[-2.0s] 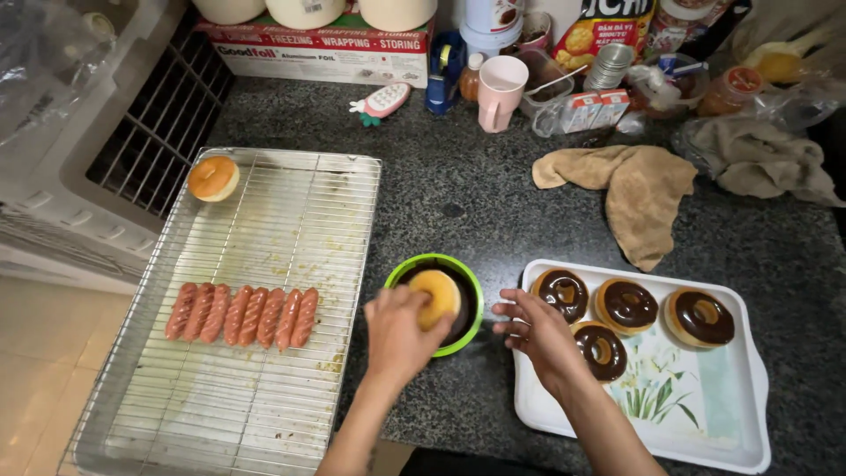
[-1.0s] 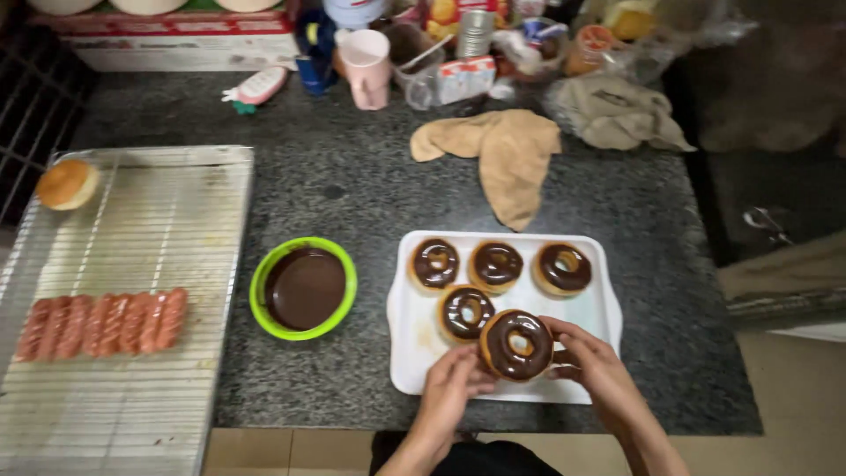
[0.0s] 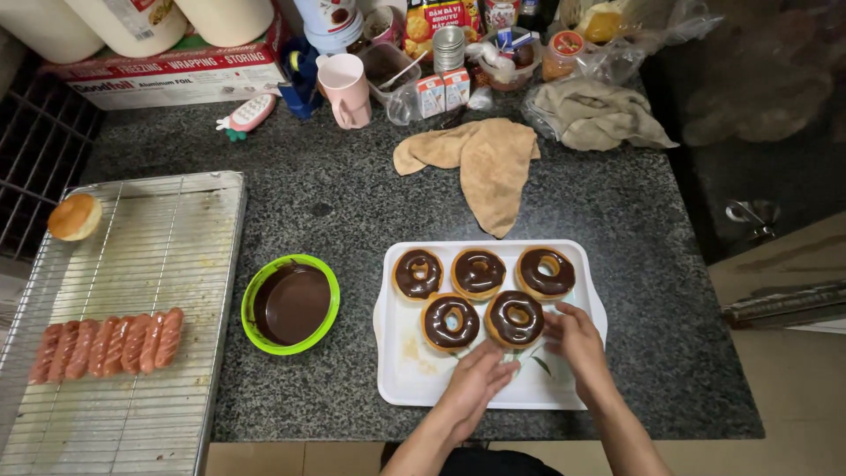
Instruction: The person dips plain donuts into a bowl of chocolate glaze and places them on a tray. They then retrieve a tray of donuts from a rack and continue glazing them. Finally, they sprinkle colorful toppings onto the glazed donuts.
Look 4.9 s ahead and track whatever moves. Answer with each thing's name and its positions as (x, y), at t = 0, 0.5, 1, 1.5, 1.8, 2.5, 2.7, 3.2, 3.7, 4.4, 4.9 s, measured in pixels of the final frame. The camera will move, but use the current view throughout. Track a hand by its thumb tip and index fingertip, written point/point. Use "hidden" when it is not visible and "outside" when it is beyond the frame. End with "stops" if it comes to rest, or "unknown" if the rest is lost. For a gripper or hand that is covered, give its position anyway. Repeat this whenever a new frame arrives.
ring donut: (75, 217) (75, 217) (75, 217) (94, 216) (79, 212) (205, 299) (252, 311) (247, 304) (301, 300) stops
left hand: (502, 352)/(499, 338) (378, 335)/(386, 308) (87, 270)/(96, 257) (75, 218)/(87, 249) (78, 211)/(62, 229) (223, 323)/(186, 274) (247, 352)/(243, 306) (273, 329)/(256, 306) (316, 328)/(302, 306) (321, 327)/(307, 311) (322, 329)/(306, 312)
right hand: (566, 318)/(553, 304) (599, 317)/(597, 305) (373, 218)/(374, 211) (300, 231)/(302, 229) (289, 234)/(289, 235) (240, 291)/(246, 268) (299, 285)/(280, 292) (330, 274)/(325, 281) (368, 269)/(362, 278) stops

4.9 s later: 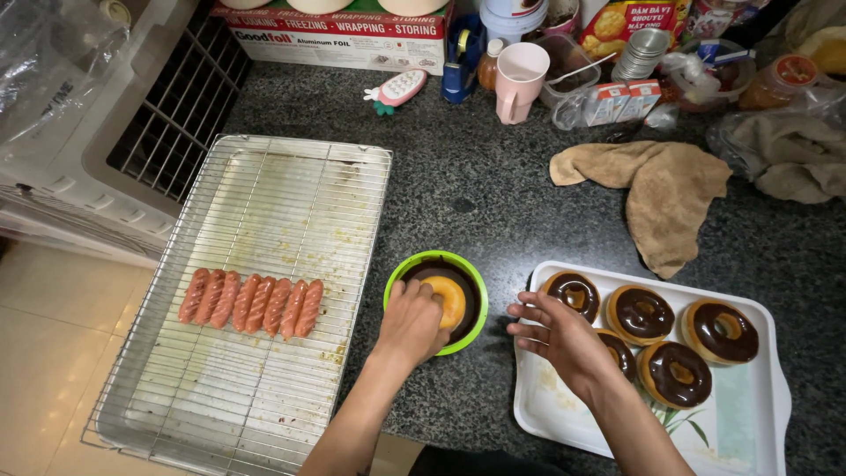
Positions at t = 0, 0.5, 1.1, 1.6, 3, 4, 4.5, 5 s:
ring donut: (440, 301) (436, 300) (429, 299) (448, 349) (561, 404) (542, 403) stops
left hand: (448, 330)/(434, 308) (453, 326)/(436, 305) (448, 315)/(426, 300) (416, 345)/(429, 334) (520, 384)/(515, 382) (488, 398)/(489, 385) outside/(207, 469) (179, 428)/(204, 437)
right hand: (537, 292)/(519, 298) (535, 294)/(517, 299) (529, 302)/(514, 305) (511, 339)/(489, 318) (602, 415)/(583, 400) (626, 394)/(611, 386) (483, 368)/(469, 366) (403, 377)/(397, 373)

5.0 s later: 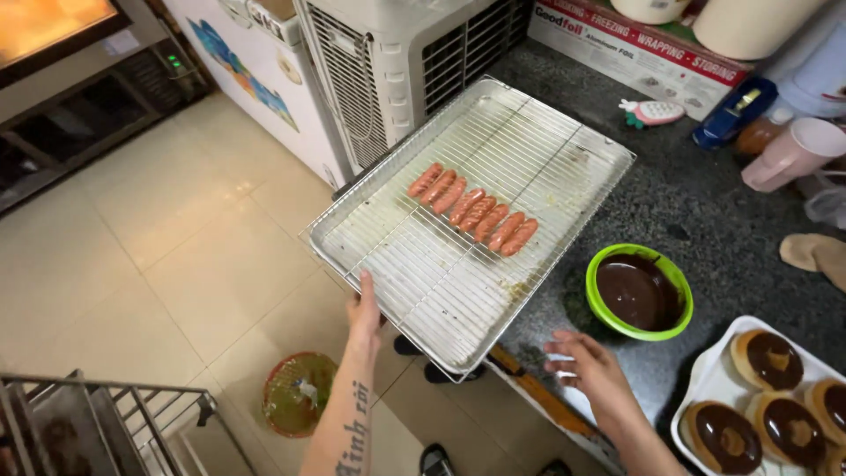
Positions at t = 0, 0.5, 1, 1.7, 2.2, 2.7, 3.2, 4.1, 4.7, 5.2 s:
metal tray with wire rack and sausages: (472, 216) (414, 299) (399, 391) (417, 195) (403, 145) (398, 167) (384, 184) (288, 199) (300, 234) (300, 234)
newspaper-lined baking tray of plain donuts: hidden hidden hidden (311, 103) (311, 103) (311, 103) (311, 103) (311, 103) (311, 103) (237, 269)
left hand: (366, 271)/(357, 294) (285, 383)/(307, 391) outside (311, 269)/(325, 298) unknown
right hand: (565, 342)/(553, 337) (537, 319)/(514, 331) (522, 353)/(506, 363) (506, 175)/(490, 201) (487, 128)/(470, 155) (483, 152)/(464, 173) (466, 162)/(459, 179) (414, 176)/(402, 197) (357, 212)/(337, 224) (390, 241)/(375, 247)

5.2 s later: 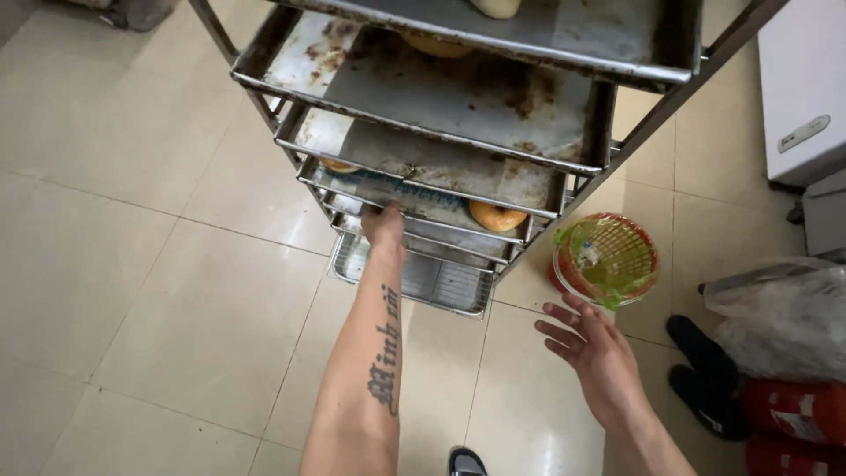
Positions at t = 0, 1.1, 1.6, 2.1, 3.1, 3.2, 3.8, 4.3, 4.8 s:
newspaper-lined baking tray of plain donuts: (420, 194) (531, 308) (526, 342) (510, 298) (686, 198) (702, 191) (721, 176) stops
ring donut: hidden (497, 372) (497, 372) (497, 372) (497, 372) (497, 372) (732, 161) outside outside
right hand: (587, 308)/(562, 296) (697, 447)/(630, 415) outside/(602, 453) (671, 404)/(598, 387) outside/(823, 320) outside/(845, 325) outside outside outside

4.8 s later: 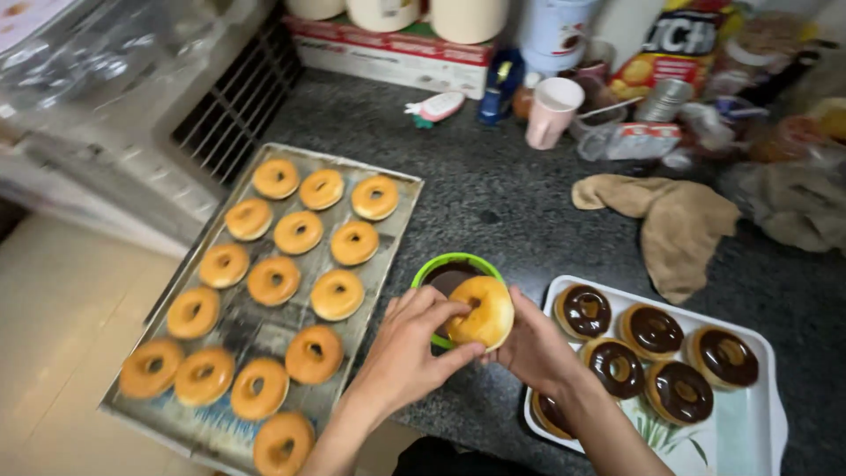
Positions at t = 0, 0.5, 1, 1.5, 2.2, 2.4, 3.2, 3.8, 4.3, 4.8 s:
ring donut: (480, 312) (455, 291) (463, 297) (465, 302) (463, 303) (463, 301) (464, 287) (460, 279) (425, 269) (448, 289)
left hand: (480, 349)/(472, 311) (461, 319)/(453, 291) (458, 329)/(457, 303) (460, 333)/(457, 306) (461, 333)/(455, 307) (459, 330)/(454, 305) (466, 324)/(459, 295) (467, 314)/(456, 287) (402, 272)/(420, 265) (421, 292)/(421, 284)
right hand: (511, 288)/(468, 302) (492, 277)/(456, 293) (561, 300)/(540, 301) (565, 306)/(543, 305) (564, 305)/(542, 304) (563, 305)/(541, 305) (559, 303)/(537, 304) (551, 300)/(531, 299) (502, 292)/(486, 285) (496, 309)/(481, 292)

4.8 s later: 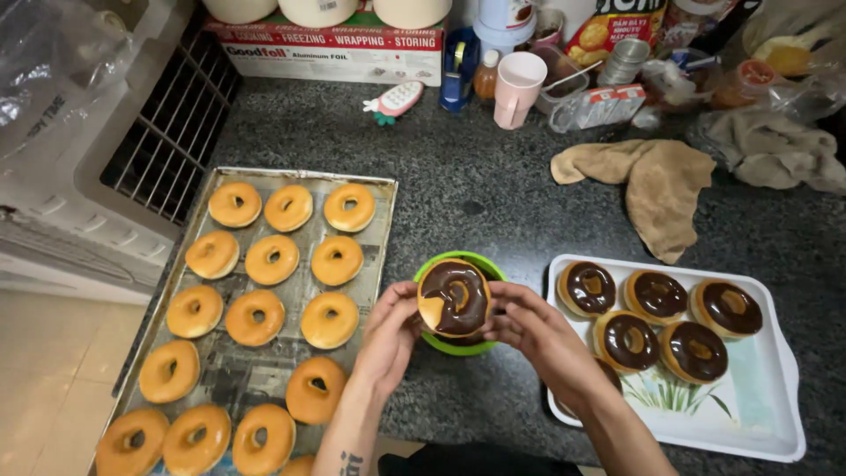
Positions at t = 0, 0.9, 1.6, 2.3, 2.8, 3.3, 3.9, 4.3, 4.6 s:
ring donut: (453, 296) (667, 416) (665, 397) stops
ring donut: (169, 370) (169, 370) (169, 370) (169, 370) (169, 370) (180, 363) (423, 295) (468, 299) (480, 295)
left hand: (421, 302)/(419, 293) (634, 442)/(636, 417) (637, 450)/(617, 408) (229, 356)/(235, 343) (213, 334)/(213, 345) (185, 358)/(152, 370) (449, 328)/(410, 275) (478, 337)/(462, 305) (492, 333)/(476, 305)
right hand: (506, 307)/(485, 291) (715, 409)/(685, 399) (716, 395)/(690, 384) (550, 264)/(536, 266) (472, 249)/(462, 252) (438, 261)/(429, 267) (454, 289)/(415, 286) (493, 293)/(457, 285) (503, 291)/(467, 279)

